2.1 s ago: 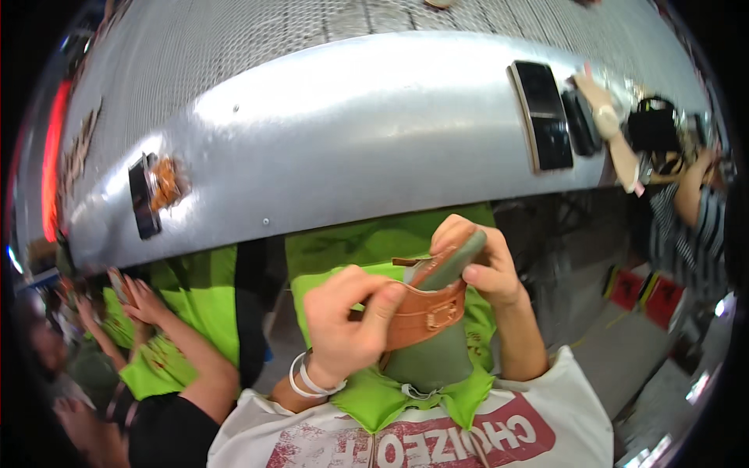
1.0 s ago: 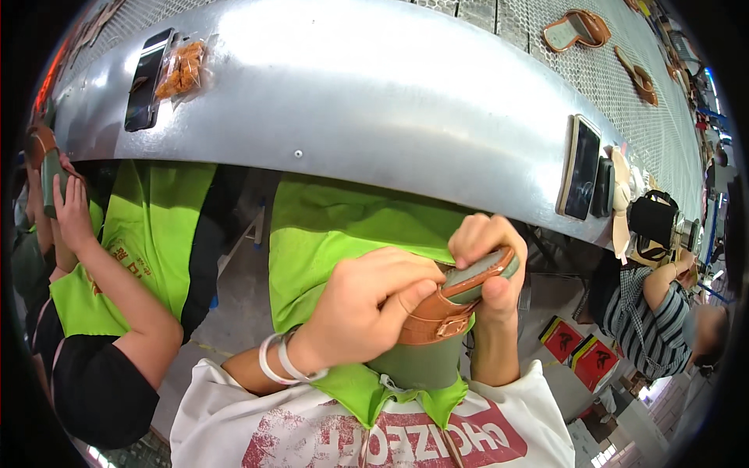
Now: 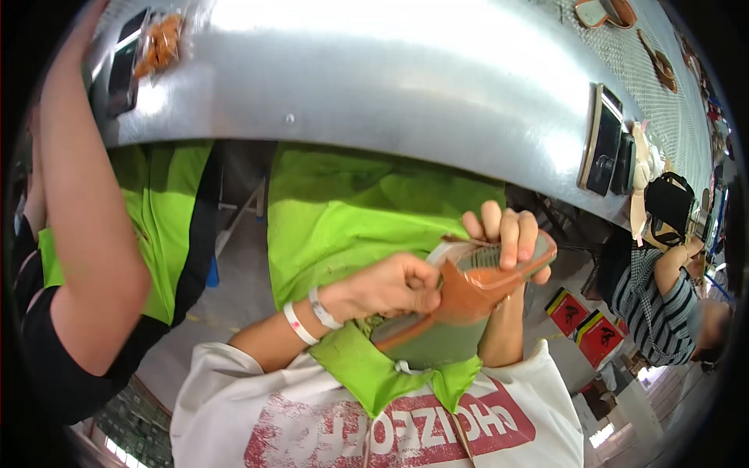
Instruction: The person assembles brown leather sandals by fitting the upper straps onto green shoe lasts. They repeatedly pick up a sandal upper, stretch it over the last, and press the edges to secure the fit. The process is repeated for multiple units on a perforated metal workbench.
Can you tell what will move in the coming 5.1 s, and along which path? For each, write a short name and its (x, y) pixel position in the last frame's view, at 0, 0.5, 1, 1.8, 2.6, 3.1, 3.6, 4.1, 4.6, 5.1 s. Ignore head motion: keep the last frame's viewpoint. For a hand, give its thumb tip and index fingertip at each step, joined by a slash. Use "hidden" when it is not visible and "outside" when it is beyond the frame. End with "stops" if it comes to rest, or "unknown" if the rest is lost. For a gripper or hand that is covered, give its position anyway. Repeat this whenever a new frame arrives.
green shoe last: (442, 337) (405, 280) (382, 331) (413, 301) (433, 292) (430, 293) (438, 284) (439, 282) (438, 282) (433, 280)
brown leather sandal upper: (470, 290) (447, 252) (422, 274) (454, 289) (479, 283) (473, 283) (483, 274) (475, 273) stops
brown-edged gray insole: (482, 257) (423, 203) (352, 227) (445, 267) (468, 279) (462, 276) (471, 266) (468, 267) stops
left hand: (428, 305)/(430, 305) (414, 336)/(406, 271) (335, 315)/(379, 261) (340, 254)/(371, 200) (419, 258)/(423, 210) (416, 256)/(410, 203) (427, 269)/(413, 200) (429, 286)/(413, 201) (429, 302)/(407, 201) (428, 310)/(409, 205)
right hand: (541, 282)/(525, 260) (433, 237)/(484, 162) (444, 287)/(429, 287) (417, 334)/(453, 248) (471, 274)/(460, 227) (460, 280)/(461, 224) (459, 292)/(475, 225) (461, 305)/(470, 227) (449, 314)/(466, 231) (440, 312)/(466, 228)

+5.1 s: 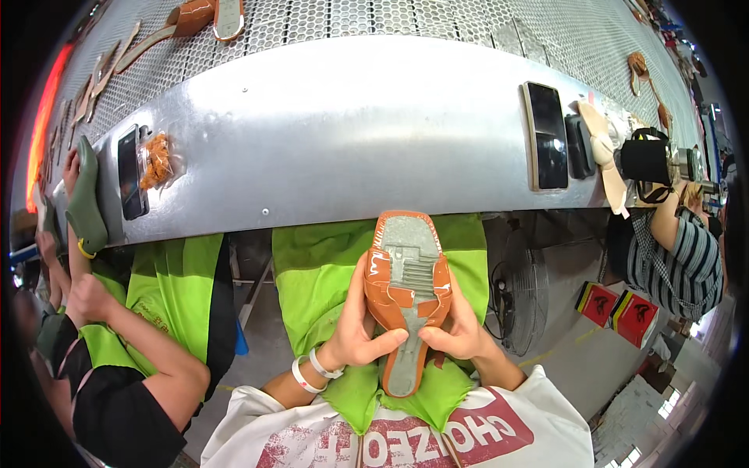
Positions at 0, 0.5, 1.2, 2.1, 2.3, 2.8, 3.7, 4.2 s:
green shoe last: (406, 310) (410, 314) (415, 316) (410, 320) (402, 330) (392, 339) (304, 151) (316, 74)
brown leather sandal upper: (406, 297) (411, 306) (399, 313) (418, 325) (417, 330) (414, 310) outside outside
brown-edged gray insole: (407, 292) (413, 296) (410, 301) (419, 307) (417, 314) (422, 302) outside outside
left hand: (404, 336)/(373, 252) (406, 351)/(366, 256) (412, 355)/(371, 253) (389, 306)/(390, 250) (386, 279)/(396, 254) (391, 358)/(426, 303) (313, 205)/(271, 168) (316, 124)/(291, 85)
right hand: (419, 337)/(429, 260) (448, 330)/(431, 261) (435, 345)/(443, 259) (448, 291)/(442, 272) (441, 287)/(440, 280) (463, 274)/(440, 250) outside/(418, 9) outside/(397, 21)

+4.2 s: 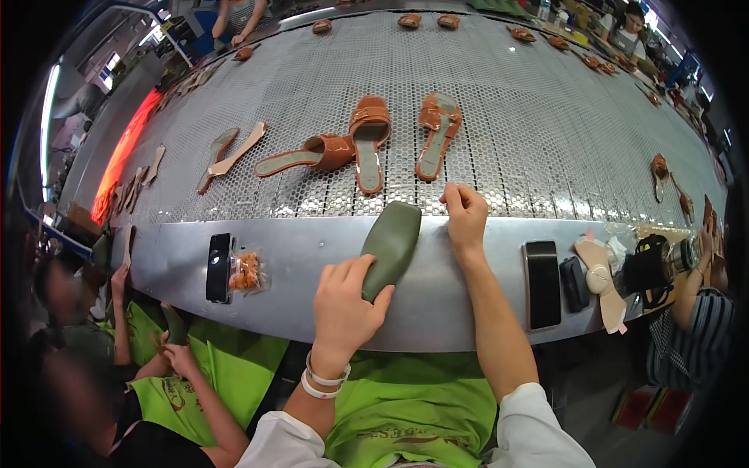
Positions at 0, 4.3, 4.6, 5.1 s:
green shoe last: (389, 255) (283, 257) stops
brown leather sandal upper: (239, 150) (250, 140) (224, 134) (189, 125)
brown-edged gray insole: (218, 156) (220, 143) (226, 145) (212, 131)
left hand: (386, 289)/(372, 261) (241, 161)/(233, 145) (222, 165)/(213, 160) (196, 148)/(206, 152)
right hand: (447, 185)/(443, 203) (278, 428)/(306, 427) (355, 379)/(372, 358) (329, 390)/(326, 378)

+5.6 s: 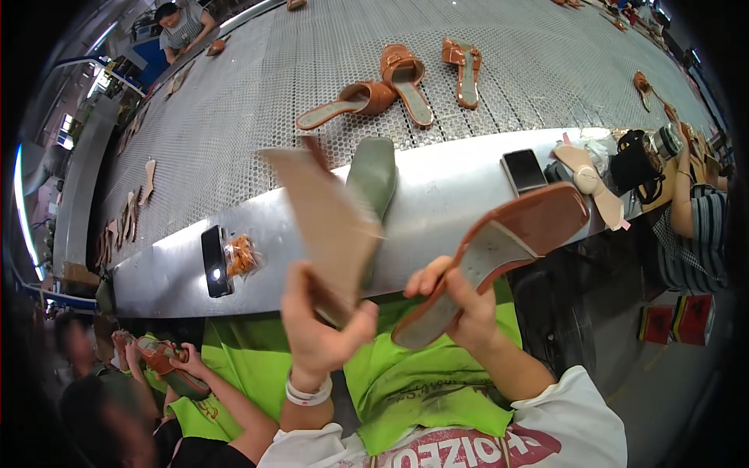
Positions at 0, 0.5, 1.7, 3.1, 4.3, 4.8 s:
green shoe last: (370, 193) (364, 236) (407, 350) (408, 385) (401, 391) (421, 396)
brown leather sandal upper: (328, 228) (302, 225) (397, 341) (410, 359) (402, 379) (418, 368)
brown-edged gray insole: (491, 257) (447, 244) (401, 280) (391, 314) (398, 335) (426, 333)
left hand: (368, 301)/(334, 266) (364, 270)/(346, 247) (369, 365)/(381, 328) (360, 328)/(372, 338) (374, 336)/(381, 350) (405, 354)/(396, 356)
right hand: (457, 284)/(429, 257) (459, 249)/(430, 238) (427, 344)/(426, 328) (428, 322)/(425, 325) (421, 362)/(431, 341) (430, 328)/(446, 322)

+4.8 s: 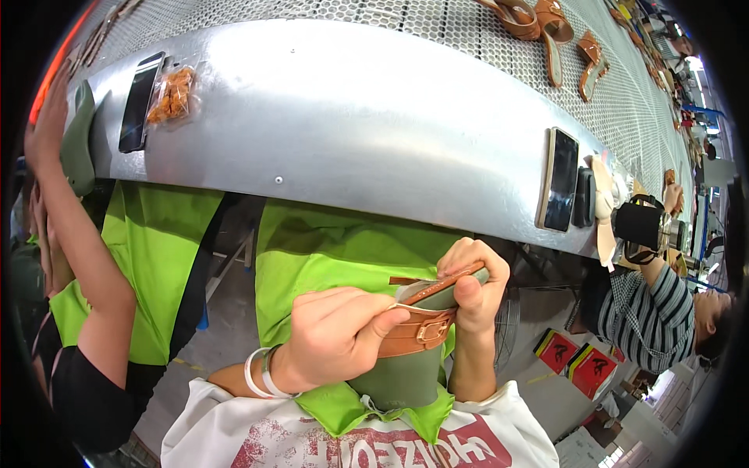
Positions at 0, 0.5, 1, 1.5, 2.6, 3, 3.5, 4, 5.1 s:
green shoe last: (407, 369) (405, 381) (400, 377) (408, 366) (360, 340) (356, 356) (349, 370) (373, 326) (393, 323)
brown leather sandal upper: (415, 330) (393, 349) (402, 335) (423, 317) (394, 316) (338, 303) (328, 348) (378, 303) (393, 320)
brown-edged gray insole: (439, 285) (437, 305) (437, 298) (457, 282) (351, 259) (319, 266) (336, 325) (385, 302) (402, 307)
left hand: (406, 307)/(392, 306) (419, 322)/(400, 316) (389, 343)/(399, 304) (385, 333)/(382, 339) (377, 368)/(389, 293) (325, 365)/(365, 301) (305, 330)/(336, 271) (315, 258)/(371, 249) (368, 304)/(380, 256)
right hand: (457, 284)/(455, 276) (458, 312)/(453, 290) (467, 331)/(430, 280) (491, 302)/(462, 276) (396, 311)/(410, 258) (399, 312)/(394, 324) (374, 369)/(349, 313) (441, 311)/(411, 278) (431, 326)/(417, 270)

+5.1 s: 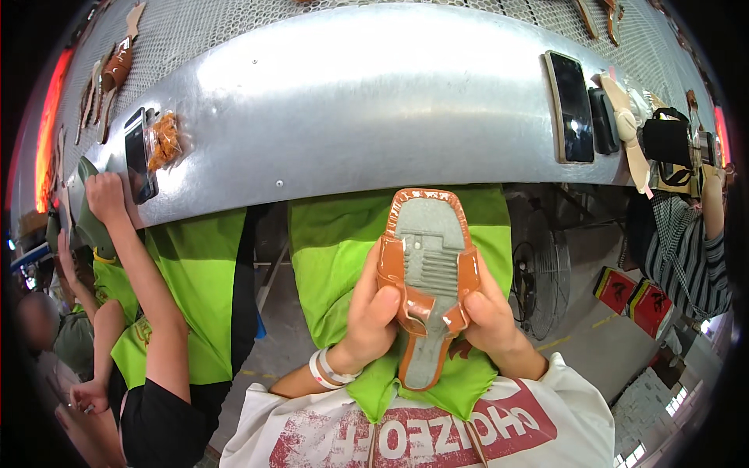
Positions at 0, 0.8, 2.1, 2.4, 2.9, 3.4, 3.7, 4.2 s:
green shoe last: (424, 298) (421, 298) (422, 296) (422, 296) (425, 299) (426, 302) (422, 306) (412, 325)
brown leather sandal upper: (425, 295) (419, 287) (419, 282) (421, 282) (423, 297) (424, 305) (422, 307) (434, 275)
brown-edged gray insole: (428, 281) (423, 276) (423, 274) (424, 274) (428, 281) (429, 285) (425, 285) (445, 267)
left hand: (393, 284)/(401, 232) (397, 298)/(391, 235) (420, 317)/(385, 234) (422, 325)/(386, 235) (420, 338)/(387, 236) (396, 283)/(405, 231) (396, 253)/(411, 227) (417, 336)/(449, 267)
right hand: (463, 294)/(440, 237) (450, 312)/(450, 233) (437, 327)/(458, 230) (442, 329)/(453, 231) (463, 299)/(460, 239) (462, 280)/(457, 248) (458, 271)/(460, 253) (489, 277)/(464, 216)

